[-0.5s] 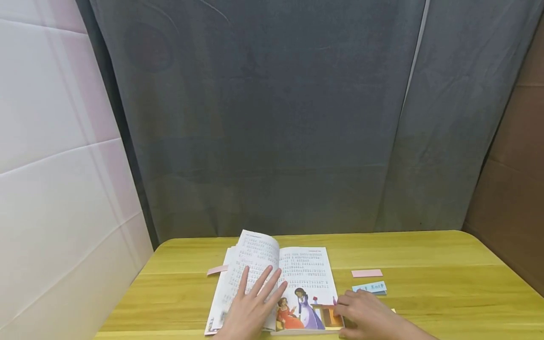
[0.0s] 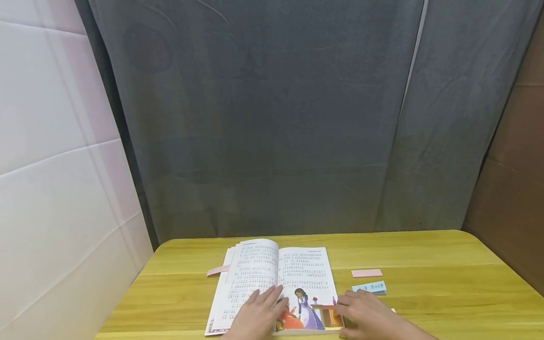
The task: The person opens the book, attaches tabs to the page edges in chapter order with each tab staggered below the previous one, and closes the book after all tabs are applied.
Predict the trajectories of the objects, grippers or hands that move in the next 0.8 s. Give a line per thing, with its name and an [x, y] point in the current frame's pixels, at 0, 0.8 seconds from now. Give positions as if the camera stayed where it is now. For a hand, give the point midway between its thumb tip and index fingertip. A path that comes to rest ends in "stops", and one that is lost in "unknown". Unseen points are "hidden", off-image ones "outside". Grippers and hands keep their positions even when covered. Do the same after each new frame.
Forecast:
left hand: [270, 308] [271, 321]

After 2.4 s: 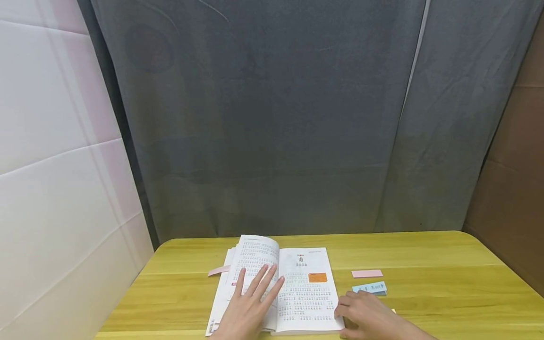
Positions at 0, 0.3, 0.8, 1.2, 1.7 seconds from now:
left hand: [260, 293] [259, 301] [244, 312] [231, 318] [231, 318]
right hand: [326, 324] [325, 324] [313, 308] [284, 275] [262, 270]

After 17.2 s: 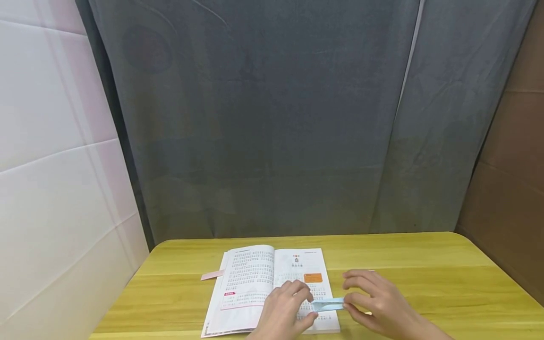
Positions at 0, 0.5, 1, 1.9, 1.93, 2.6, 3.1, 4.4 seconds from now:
blue tab with handwriting: [330, 302] [336, 298] [351, 287] [378, 274] [379, 273] [391, 270] [394, 270] [395, 271]
blue sticky tab pad: [329, 307] [336, 303] [344, 296] [361, 288] [362, 288] [372, 288] [369, 288] [369, 295]
left hand: [301, 305] [305, 303] [314, 296] [331, 287] [332, 287] [344, 286] [341, 286] [331, 287]
right hand: [333, 303] [342, 296] [356, 287] [384, 277] [384, 277] [397, 275] stops

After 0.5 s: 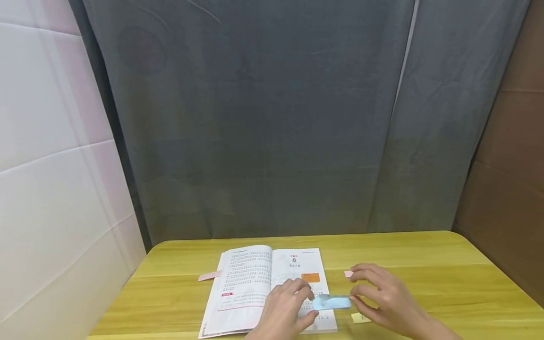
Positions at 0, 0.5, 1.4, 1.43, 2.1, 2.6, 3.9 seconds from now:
blue tab with handwriting: [332, 297] [348, 286] [374, 273] [375, 273] [387, 269] [391, 269] [392, 271]
blue sticky tab pad: [332, 303] [340, 296] [357, 288] [358, 288] [369, 287] [365, 287] [365, 295]
left hand: [302, 303] [311, 296] [328, 286] [329, 286] [341, 285] [338, 286] [328, 287]
right hand: [339, 295] [353, 286] [380, 276] [381, 276] [393, 274] stops

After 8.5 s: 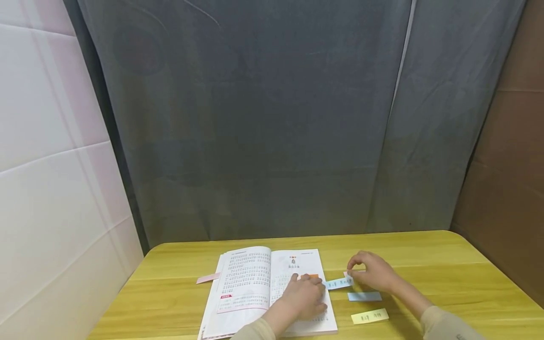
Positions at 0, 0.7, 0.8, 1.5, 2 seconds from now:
left hand: [312, 298] [285, 306] [282, 311] [277, 327] [272, 324]
right hand: [335, 270] [326, 281] [324, 288] [314, 326] [316, 325]

